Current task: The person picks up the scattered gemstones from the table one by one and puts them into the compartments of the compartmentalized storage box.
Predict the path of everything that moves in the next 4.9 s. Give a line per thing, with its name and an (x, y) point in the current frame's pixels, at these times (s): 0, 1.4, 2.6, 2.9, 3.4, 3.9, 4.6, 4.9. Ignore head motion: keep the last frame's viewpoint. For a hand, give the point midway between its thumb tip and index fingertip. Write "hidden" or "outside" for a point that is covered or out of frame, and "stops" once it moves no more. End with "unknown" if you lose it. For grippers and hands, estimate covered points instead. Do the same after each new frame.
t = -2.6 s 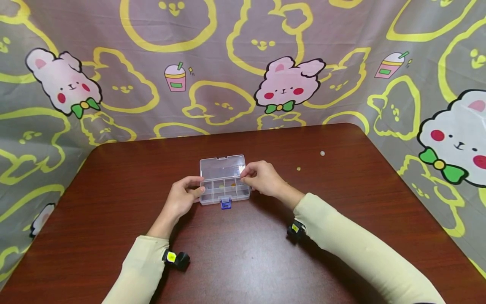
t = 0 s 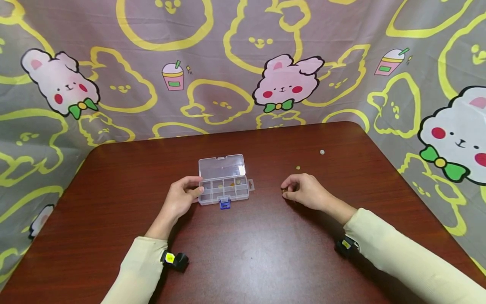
right hand: (284, 193) (285, 194) (281, 191) (279, 190) (269, 189) (259, 186) (245, 187) (239, 187)

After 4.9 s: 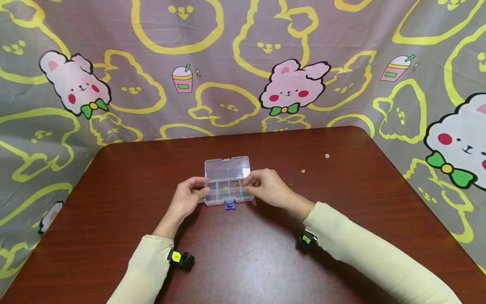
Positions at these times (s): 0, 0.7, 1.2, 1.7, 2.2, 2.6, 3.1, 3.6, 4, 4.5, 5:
right hand: (244, 188) (229, 189) (219, 192) (212, 194) (209, 195) (215, 193) (237, 190) (261, 190) (275, 190) (286, 190) (292, 188)

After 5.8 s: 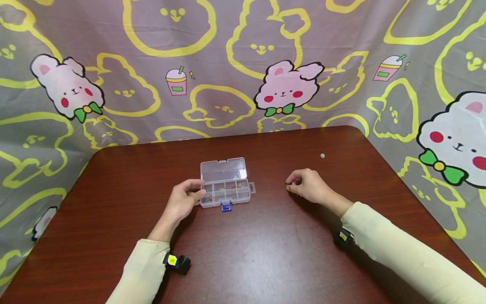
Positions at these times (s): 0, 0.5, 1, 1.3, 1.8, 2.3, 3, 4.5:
right hand: (288, 187) (288, 187) (288, 188) (289, 188) (290, 187) (290, 186) (282, 187) (255, 189)

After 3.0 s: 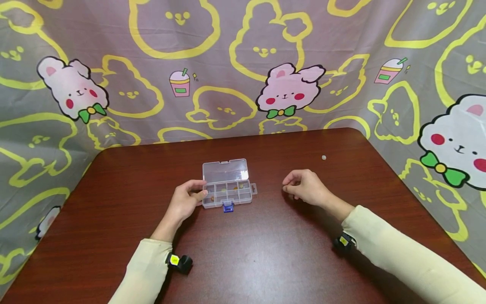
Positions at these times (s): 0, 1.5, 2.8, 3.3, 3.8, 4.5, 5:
right hand: (284, 188) (257, 190) (233, 192) (226, 193) (221, 194) (219, 195) (225, 194)

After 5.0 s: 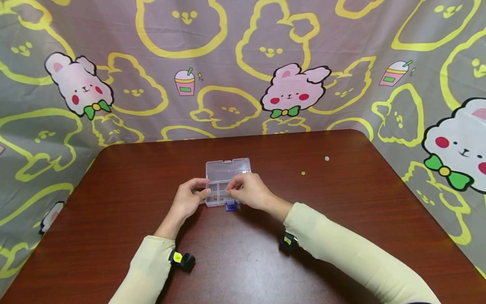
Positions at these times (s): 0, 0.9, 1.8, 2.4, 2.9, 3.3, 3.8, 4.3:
right hand: (228, 192) (272, 184) (303, 175) stops

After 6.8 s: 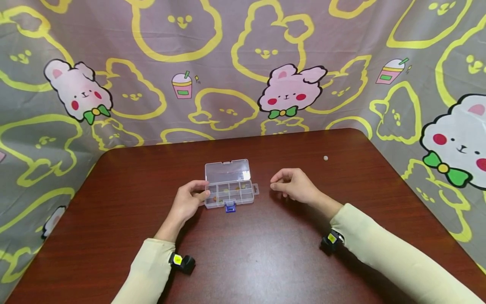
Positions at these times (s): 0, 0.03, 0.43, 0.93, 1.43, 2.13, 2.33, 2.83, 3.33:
right hand: (272, 187) (271, 187) (262, 189) (253, 192) (247, 192) (235, 194) stops

